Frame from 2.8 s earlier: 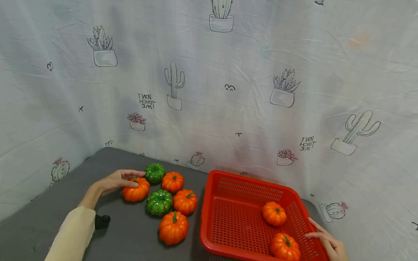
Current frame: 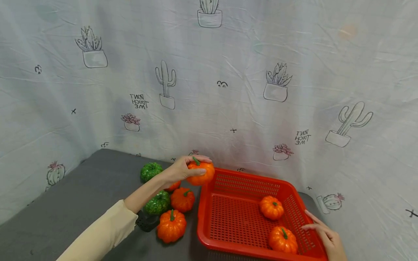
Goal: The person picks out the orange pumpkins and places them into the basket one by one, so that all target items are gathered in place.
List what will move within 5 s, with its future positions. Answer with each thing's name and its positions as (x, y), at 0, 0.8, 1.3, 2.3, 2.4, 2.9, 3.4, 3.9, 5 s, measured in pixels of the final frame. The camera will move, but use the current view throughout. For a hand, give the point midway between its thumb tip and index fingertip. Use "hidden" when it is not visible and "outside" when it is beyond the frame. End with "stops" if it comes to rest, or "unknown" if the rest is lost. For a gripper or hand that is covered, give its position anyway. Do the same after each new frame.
orange pumpkin: (201, 173) (233, 175) (245, 165) (264, 177) (263, 181) (259, 189) (256, 193) (250, 202) (250, 204)
left hand: (206, 168) (240, 172) (253, 162) (270, 175) (269, 179) (266, 188) (263, 191) (258, 201) (253, 204)

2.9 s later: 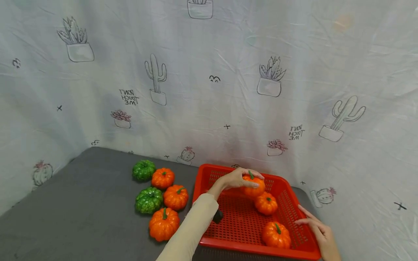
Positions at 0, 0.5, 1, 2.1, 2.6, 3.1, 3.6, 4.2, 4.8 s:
orange pumpkin: (253, 186) (249, 190) (244, 199) stops
left hand: (260, 185) (256, 188) (251, 198) (247, 200) stops

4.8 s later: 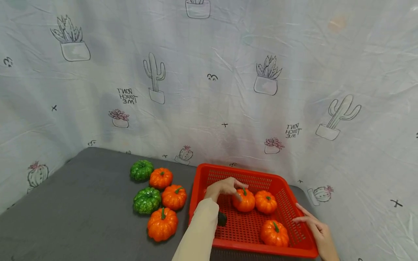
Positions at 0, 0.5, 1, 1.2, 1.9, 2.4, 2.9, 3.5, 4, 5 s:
left hand: (244, 196) (243, 195) (243, 195) (242, 193) (240, 177) (232, 166) (210, 181) (171, 204) (160, 212) (164, 229)

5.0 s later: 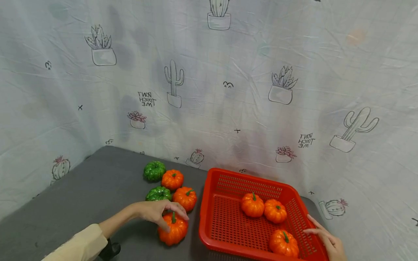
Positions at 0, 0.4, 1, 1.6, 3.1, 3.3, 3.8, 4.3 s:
large orange pumpkin: (173, 228) (173, 232) (175, 234) (171, 225) (219, 209) (227, 212) (239, 220) (245, 221)
left hand: (176, 228) (176, 239) (182, 240) (177, 224) (227, 203) (235, 205) (248, 212) (253, 211)

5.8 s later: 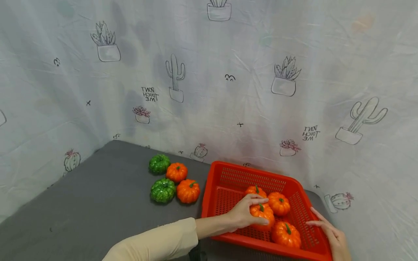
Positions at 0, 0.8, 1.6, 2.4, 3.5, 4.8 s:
large orange pumpkin: (261, 217) (261, 230) stops
left hand: (268, 213) (268, 231) (262, 232) (263, 234) (267, 225) (187, 188)

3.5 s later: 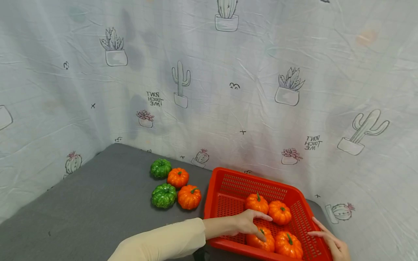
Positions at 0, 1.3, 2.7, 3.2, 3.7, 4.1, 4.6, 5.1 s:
orange pumpkin: (189, 197) (189, 197) (189, 197) (191, 198) (193, 197) (194, 197) (194, 196) (189, 182)
left hand: (268, 234) (188, 193) (194, 187) (198, 193) (199, 197) (201, 195) (200, 192) (194, 178)

